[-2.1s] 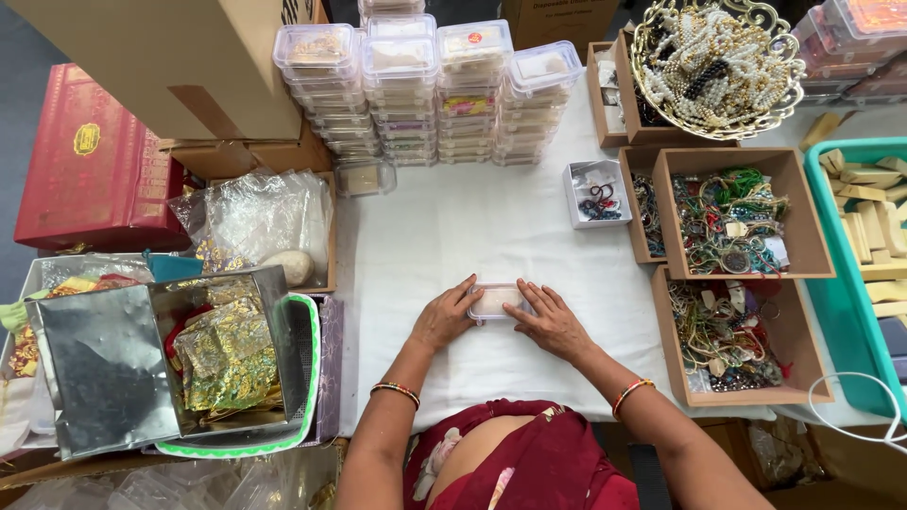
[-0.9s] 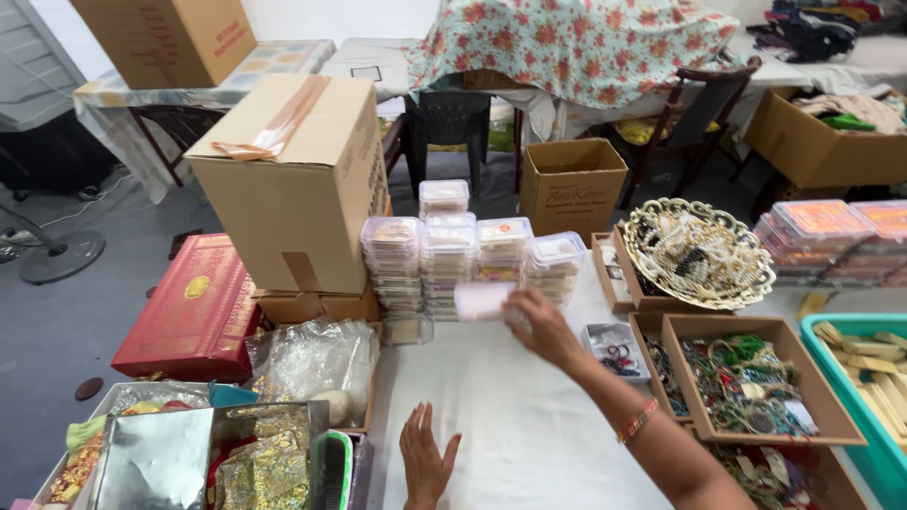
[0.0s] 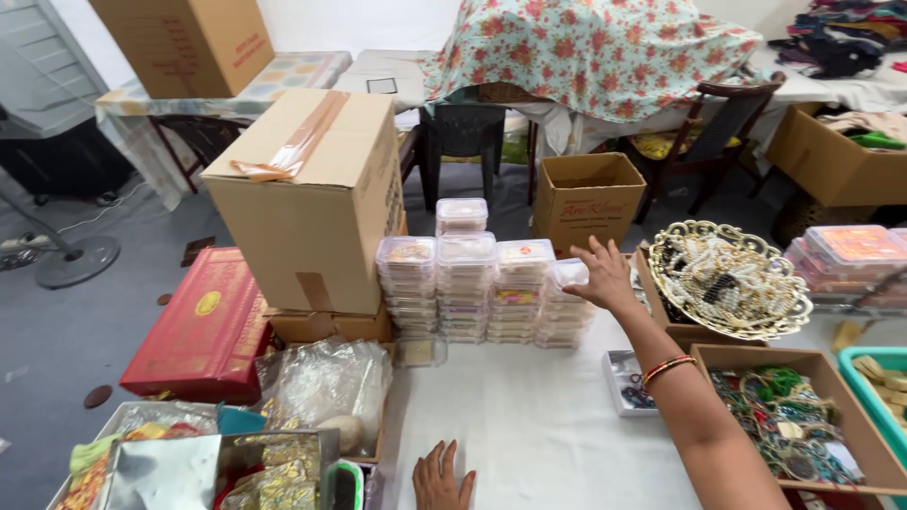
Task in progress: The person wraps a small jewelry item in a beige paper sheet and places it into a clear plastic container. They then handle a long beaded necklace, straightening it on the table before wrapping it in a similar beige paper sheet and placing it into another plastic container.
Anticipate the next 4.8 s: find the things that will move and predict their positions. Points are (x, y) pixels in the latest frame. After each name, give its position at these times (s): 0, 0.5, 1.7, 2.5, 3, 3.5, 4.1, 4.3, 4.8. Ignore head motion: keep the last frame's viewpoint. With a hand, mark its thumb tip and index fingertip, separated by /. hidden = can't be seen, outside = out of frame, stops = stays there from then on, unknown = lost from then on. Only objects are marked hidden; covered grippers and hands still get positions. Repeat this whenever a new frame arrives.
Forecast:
long peach beaded necklace: hidden hidden outside (717, 445) (525, 454) (535, 457) (548, 453) (550, 456) (538, 458)
left hand: (472, 473)/(451, 441) (472, 471)/(453, 442) (456, 442)/(437, 419) (468, 449)/(456, 429) (457, 479)/(454, 456) (496, 455)/(494, 440) (492, 458)/(489, 440) (493, 462)/(489, 454) (482, 436)/(483, 434)
right hand: (564, 291)/(575, 248) (575, 285)/(589, 275) outside (766, 427)/(756, 424) (593, 489)/(595, 476) (593, 478)/(578, 476) outside/(821, 508) outside (893, 497)/(890, 494)

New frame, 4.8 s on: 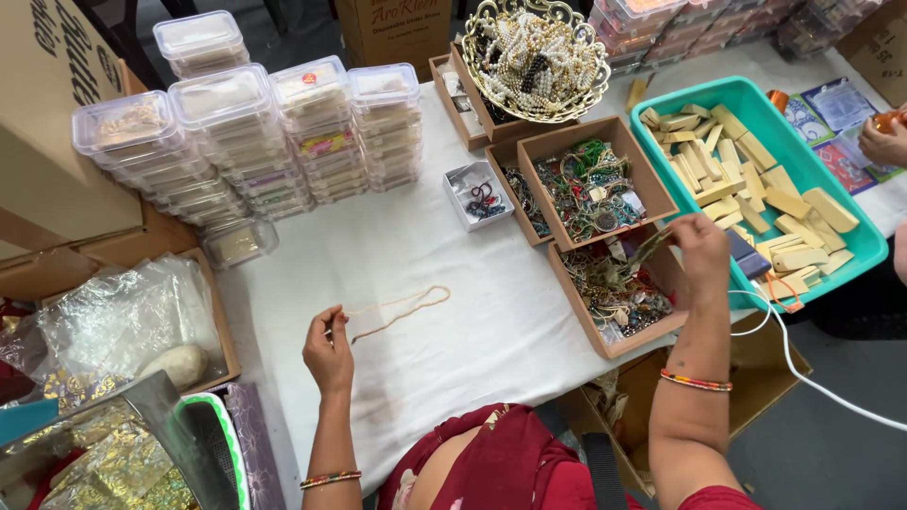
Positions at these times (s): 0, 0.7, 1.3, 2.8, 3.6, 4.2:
long peach beaded necklace: (401, 309) (435, 313) (428, 353) (433, 294) (405, 311) (395, 305)
green and white beaded necklace: (649, 246) (428, 275) hidden (546, 221) (599, 206) (599, 206)
left hand: (340, 313)/(342, 310) (391, 310)/(391, 295) (442, 310)/(444, 302) (351, 340)/(350, 332) (306, 354)/(307, 349) (346, 346)/(304, 319)
right hand: (669, 225)/(667, 222) (471, 254)/(463, 250) (419, 333)/(409, 300) (552, 205)/(551, 198) (500, 262)/(495, 261) (461, 300)/(464, 259)

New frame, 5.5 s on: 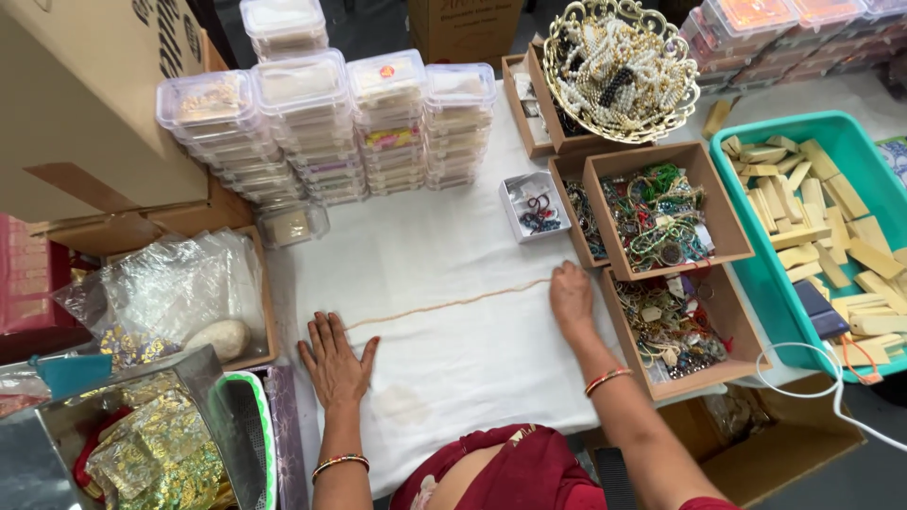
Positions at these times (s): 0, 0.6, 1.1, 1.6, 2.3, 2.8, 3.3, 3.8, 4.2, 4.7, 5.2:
long peach beaded necklace: (451, 303) (437, 310) (449, 320) (449, 315) (456, 325) (449, 316) (455, 318) (440, 331) (449, 335) (483, 350) (473, 345)
left hand: (376, 336)/(329, 310) (370, 339)/(331, 314) (329, 351)/(333, 347) (351, 348)/(340, 327) (353, 353)/(348, 342) (365, 339)/(351, 315) (378, 357)/(350, 326) (356, 356)/(357, 344) (368, 353)/(368, 341) (477, 298)/(485, 283) (420, 337)/(415, 321)
right hand: (560, 274)/(556, 269) (527, 301)/(523, 280) (561, 283)/(554, 284) (556, 294)/(545, 275) (567, 305)/(558, 295) (527, 296)/(518, 279) (539, 320)/(547, 284) (489, 286)/(483, 283) (485, 358)/(488, 347) (507, 354)/(517, 350) (512, 346)/(521, 345)

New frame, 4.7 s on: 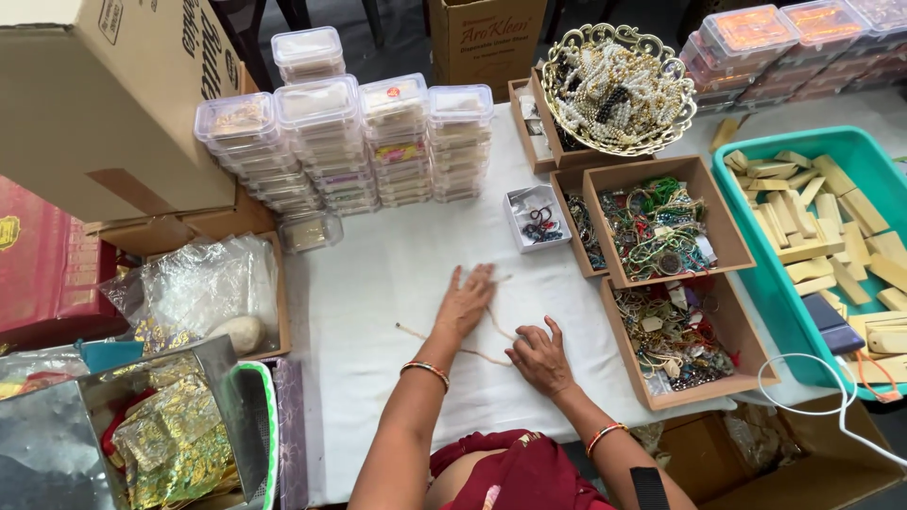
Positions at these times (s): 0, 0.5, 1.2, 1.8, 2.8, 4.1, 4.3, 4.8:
long peach beaded necklace: (485, 347) (474, 341) (454, 338) (440, 328) (420, 326) (436, 336) (440, 333) (438, 324)
left hand: (480, 298)/(489, 284) (424, 332)/(419, 317) (412, 332)/(409, 332) (381, 345)/(387, 336) (385, 341)/(379, 335) (381, 352)/(383, 345) (384, 349)/(383, 345) (390, 358)/(389, 340)
right hand: (507, 351)/(517, 347) (513, 344)/(522, 343) (510, 347)/(510, 341) (497, 321)/(492, 315) (431, 366)/(429, 322) (492, 324)/(490, 324) (495, 316)/(491, 312) (485, 305)/(489, 293)

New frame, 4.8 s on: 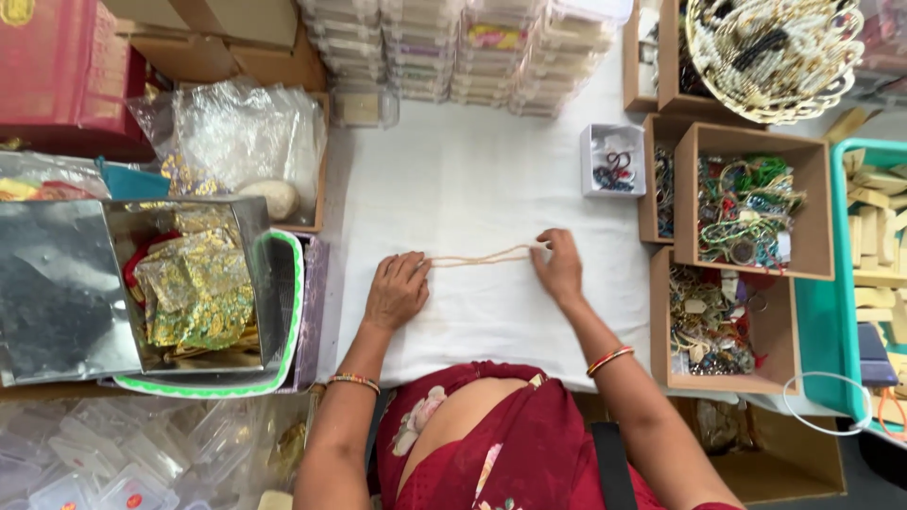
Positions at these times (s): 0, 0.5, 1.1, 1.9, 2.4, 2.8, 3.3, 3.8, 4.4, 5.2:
long peach beaded necklace: (480, 258) (481, 262) (552, 257) (487, 243) (485, 243) (497, 256) (503, 272) (500, 273) (508, 276) (502, 269)
left hand: (423, 280)/(427, 261) (425, 257)/(419, 229) (486, 264)/(479, 261) (482, 233)/(498, 233) (479, 238)/(490, 233) (490, 247)/(505, 245) (497, 264)/(510, 277) (493, 255)/(501, 276) (504, 258)/(508, 271) (500, 261)/(491, 268)
right hand: (532, 251)/(540, 240) (521, 280)/(530, 240) (485, 273)/(482, 258) (498, 274)/(501, 269) (492, 274)/(496, 272) (510, 257)/(515, 258) (518, 257)/(515, 253) (507, 282)/(512, 272) (520, 265)/(510, 259) (505, 273)/(507, 260)

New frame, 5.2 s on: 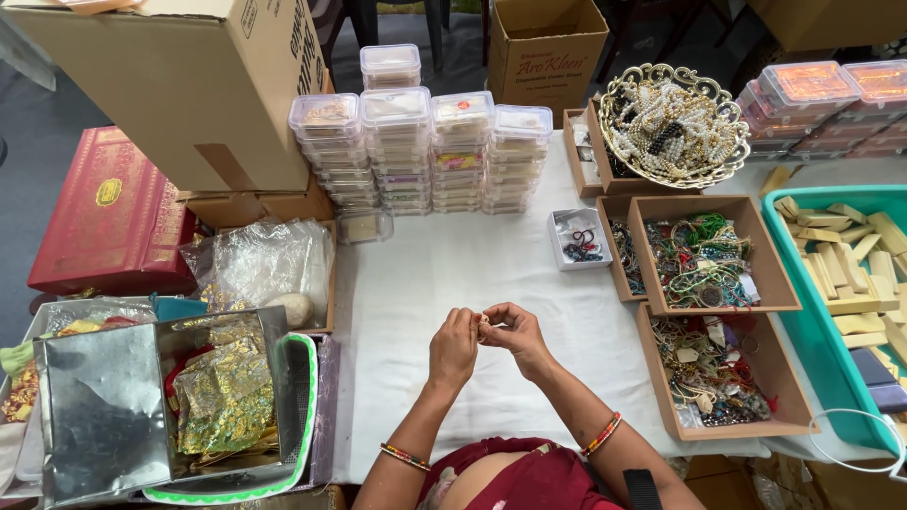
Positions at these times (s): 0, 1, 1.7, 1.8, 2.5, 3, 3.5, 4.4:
long peach beaded necklace: (482, 323) (482, 329) (461, 336) (456, 330) (470, 326) (490, 314) stops
left hand: (478, 316)/(473, 325) (469, 311)/(480, 322) (451, 320)/(454, 329) (448, 317)/(453, 330) (461, 324)/(459, 319) (292, 236)/(274, 232) (296, 256)/(290, 261) (281, 267)/(266, 257)
right hand: (484, 326)/(485, 316) (495, 322)/(490, 324) (469, 325)/(454, 313) (458, 329)/(454, 313) (475, 315)/(465, 315) (490, 301)/(484, 298) stops

